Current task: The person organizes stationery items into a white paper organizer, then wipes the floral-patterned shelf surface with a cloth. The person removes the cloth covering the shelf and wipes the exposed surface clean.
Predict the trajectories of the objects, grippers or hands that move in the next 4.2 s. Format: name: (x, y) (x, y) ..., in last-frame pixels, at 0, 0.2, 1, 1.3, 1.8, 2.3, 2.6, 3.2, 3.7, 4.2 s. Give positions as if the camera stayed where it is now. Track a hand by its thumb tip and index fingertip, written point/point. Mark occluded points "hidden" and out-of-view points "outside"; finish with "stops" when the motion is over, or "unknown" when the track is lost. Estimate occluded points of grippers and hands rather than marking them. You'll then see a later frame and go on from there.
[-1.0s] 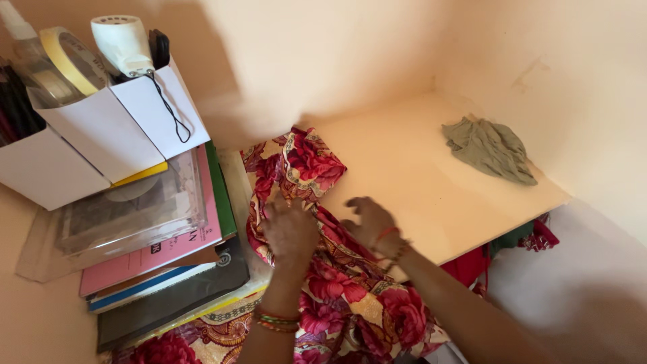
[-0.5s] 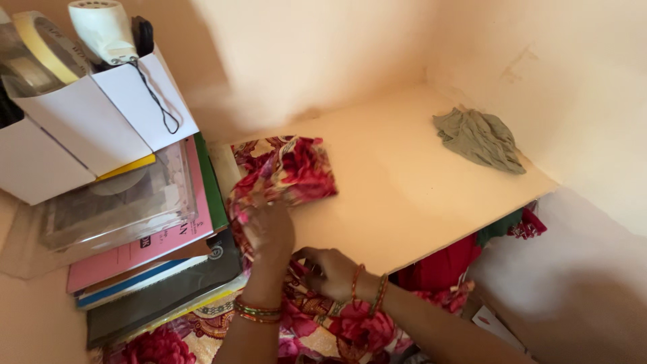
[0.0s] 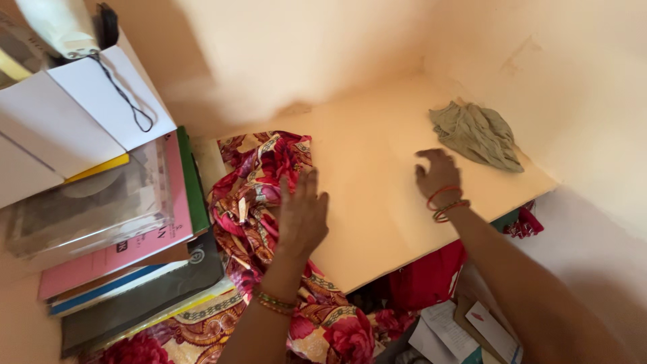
red floral cloth: (261, 243) (259, 241) (267, 260) (250, 266) (249, 270) (251, 275) (250, 272) (250, 252) (250, 252) (239, 232)
olive green rag: (477, 134) (475, 136) (326, 195) (348, 192) (359, 199) (324, 254) (495, 207) (396, 205) (360, 196) (375, 140)
left hand: (311, 212)/(309, 202) (314, 212)/(310, 194) (278, 201)/(241, 191) (279, 227)/(256, 206) (274, 232)/(257, 211) (281, 232)/(261, 209) (281, 231)/(262, 210) (308, 233)/(289, 209) (321, 215)/(313, 196) (256, 169)/(224, 147)
right hand: (418, 167)/(419, 155) (452, 157)/(462, 150) (324, 213)/(320, 170) (318, 202)/(317, 181) (349, 196)/(346, 177) (321, 247)/(309, 226) (470, 193)/(478, 184) (400, 212)/(396, 194) (340, 203)/(329, 185) (369, 157)/(362, 141)

